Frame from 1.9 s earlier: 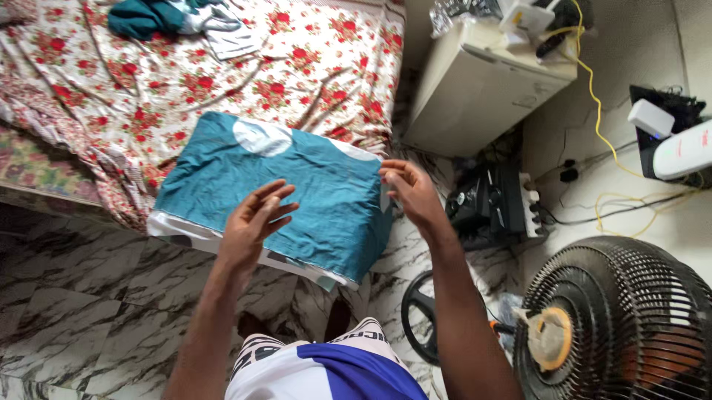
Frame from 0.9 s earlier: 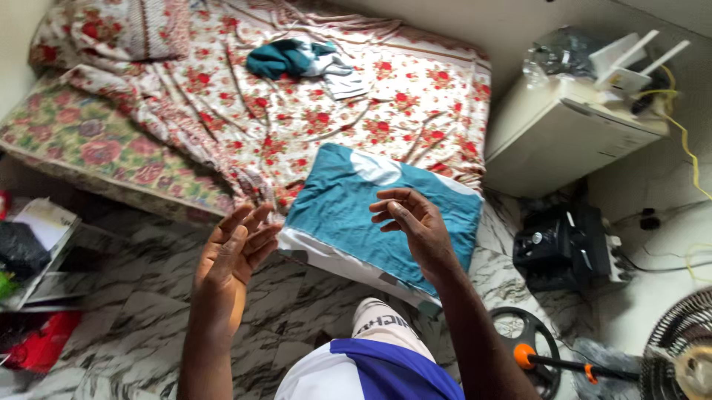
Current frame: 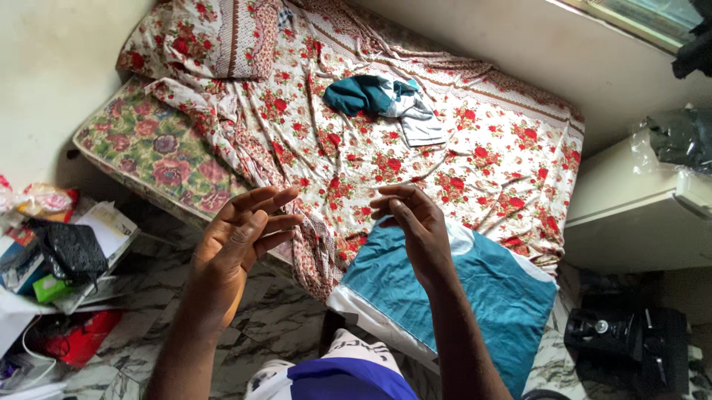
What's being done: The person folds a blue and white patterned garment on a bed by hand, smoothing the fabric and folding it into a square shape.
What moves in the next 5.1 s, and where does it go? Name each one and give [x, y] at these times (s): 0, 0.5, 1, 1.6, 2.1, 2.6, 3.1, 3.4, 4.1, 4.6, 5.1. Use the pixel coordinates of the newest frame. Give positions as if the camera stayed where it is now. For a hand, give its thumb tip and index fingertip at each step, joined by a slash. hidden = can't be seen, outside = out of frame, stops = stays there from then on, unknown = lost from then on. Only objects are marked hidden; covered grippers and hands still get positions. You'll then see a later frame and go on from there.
large teal and white sheet: [456, 300] [456, 300] [456, 300] [456, 300] [446, 260] [449, 255] [456, 246] [461, 233] [425, 186] [372, 146] [360, 166]
left hand: [257, 214]/[273, 192] [292, 115]/[308, 111] [339, 105]/[354, 111] [392, 178]/[396, 178] [391, 205]/[387, 204] [406, 202]/[399, 206] [429, 178]/[432, 183] [443, 161]/[447, 165] [410, 93]/[413, 97] [351, 33]/[364, 39] [354, 53]/[355, 60]
right hand: [394, 200]/[381, 191] [400, 170]/[393, 163] [372, 192]/[376, 187] [388, 219]/[397, 221] [370, 228]/[392, 239] [389, 239]/[387, 241] [415, 228]/[419, 238] [404, 242]/[421, 243] [359, 165]/[370, 164] [295, 101]/[297, 108] [314, 143]/[319, 151]

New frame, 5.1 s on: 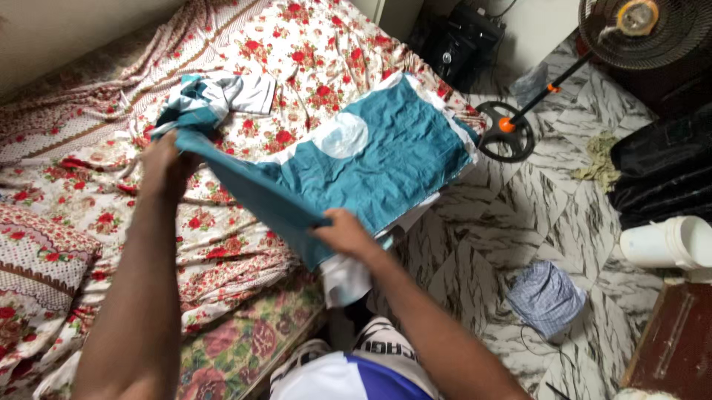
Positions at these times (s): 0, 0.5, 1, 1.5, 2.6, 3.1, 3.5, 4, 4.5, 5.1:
large teal and white sheet: [339, 183] [372, 159] [413, 138] [438, 133] [402, 130] [400, 130] [400, 126] [397, 130] [404, 131] [439, 137]
left hand: [173, 134]/[183, 137] [307, 59]/[311, 64] [390, 30]/[387, 38] [444, 38]/[439, 34] [341, 174]/[340, 180] [345, 173]/[340, 177] [351, 155]/[346, 164] [333, 137]/[328, 139] [336, 121]/[336, 127] [435, 91]/[418, 78]
right hand: [312, 232]/[318, 229] [417, 166]/[429, 173] [486, 125]/[496, 137] [514, 115]/[517, 114] [374, 198]/[381, 181] [377, 192]/[380, 182] [390, 182]/[387, 176] [396, 188]/[391, 183] [404, 188]/[399, 183] [482, 152]/[479, 149]

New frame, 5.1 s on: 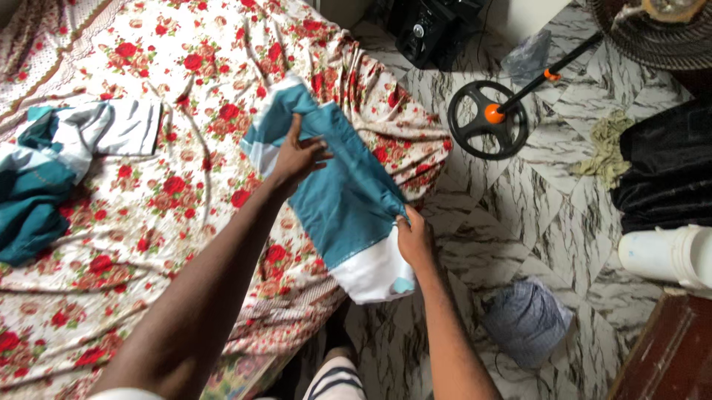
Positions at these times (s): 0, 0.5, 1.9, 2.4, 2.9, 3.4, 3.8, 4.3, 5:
large teal and white sheet: [339, 200] [323, 193] [312, 249] [340, 251] [407, 267] [496, 293] [522, 321] stops
left hand: [319, 142]/[296, 120] [298, 200]/[279, 200] [253, 179]/[245, 146] [297, 247]/[269, 213] [437, 263]/[392, 211] [605, 292]/[555, 236] [621, 288]/[587, 253] [522, 281]/[510, 263] [182, 364]/[208, 301]
right hand: [398, 218]/[397, 209] [367, 178]/[378, 161] [325, 253]/[341, 210] [360, 291]/[363, 275] [515, 337]/[491, 312] [618, 364]/[629, 364] [647, 383]/[668, 393] [581, 343]/[579, 333] [415, 325]/[400, 293]

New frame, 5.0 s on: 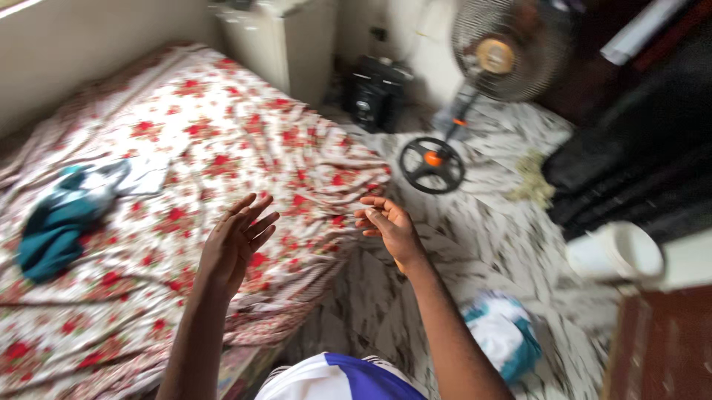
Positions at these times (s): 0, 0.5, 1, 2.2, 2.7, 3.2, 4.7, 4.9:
teal pillowcase with pale circles: [58, 226] [58, 226] [58, 226] [34, 237] [60, 172] [146, 132] [44, 244] [24, 241]
white pillowcase with yellow circle: [139, 176] [139, 176] [139, 176] [100, 174] [84, 150] hidden outside outside
left hand: [243, 211]/[254, 195] [33, 305]/[56, 283] [48, 287]/[56, 278] [24, 247]/[33, 245] [85, 214]/[81, 212] [164, 151]/[155, 154] [78, 219]/[75, 211] [94, 217]/[87, 214]
right hand: [371, 209]/[364, 202] [196, 217]/[192, 216] [163, 202]/[158, 206] [94, 219]/[98, 201] [149, 173]/[148, 169] [210, 138]/[208, 128] [89, 195]/[96, 194] [81, 203]/[89, 203]

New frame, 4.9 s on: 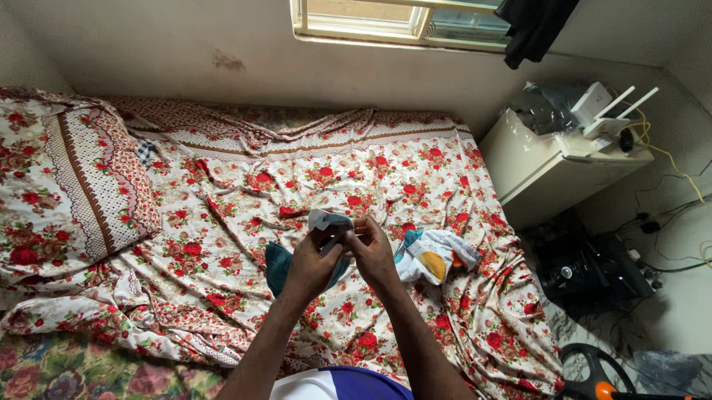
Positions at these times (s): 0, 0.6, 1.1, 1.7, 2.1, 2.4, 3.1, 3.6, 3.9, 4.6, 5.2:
teal pillowcase with pale circles: [311, 253] [328, 274] [316, 257] [319, 272] [327, 253] [324, 244] [314, 242] [313, 245] [319, 262] [320, 250] [318, 208]
left hand: [342, 244]/[336, 232] [330, 226]/[332, 232] [325, 229]/[335, 235] [329, 233]/[331, 240] [287, 221]/[299, 226] [247, 217]/[258, 218] [169, 219]/[178, 216] [266, 203]/[273, 210] [300, 210]/[305, 215] [241, 191]/[249, 197] [203, 121]/[211, 125]
right hand: [346, 232]/[347, 230] [338, 240]/[336, 239] [346, 235]/[334, 240] [350, 235]/[340, 241] [381, 226]/[367, 232] [410, 223]/[398, 227] [459, 218]/[447, 217] [367, 220]/[366, 212] [311, 262]/[318, 252] [357, 260]/[359, 255] [415, 170]/[413, 168]

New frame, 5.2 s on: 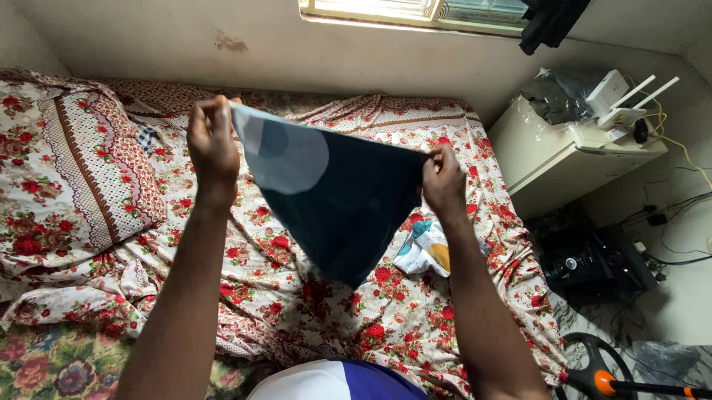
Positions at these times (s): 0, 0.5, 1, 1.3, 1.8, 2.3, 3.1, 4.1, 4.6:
teal pillowcase with pale circles: [334, 194] [332, 101] [322, 188] [317, 210] [316, 222] [313, 222] [313, 266] [312, 243] [314, 231]
left hand: [220, 102]/[228, 106] [179, 13]/[192, 13] [238, 187]/[244, 194] [256, 246]/[257, 252] [260, 269]/[249, 262] [248, 272]/[246, 276] [231, 317]/[225, 322] [237, 243]/[234, 248] [254, 209]/[250, 214]
right hand: [430, 160]/[429, 158] [469, 75]/[471, 78] [416, 216]/[415, 215] [401, 247]/[402, 244] [390, 266]/[393, 261] [400, 267]/[399, 263] [393, 295]/[393, 299] [382, 232]/[384, 236] [374, 205]/[376, 209]

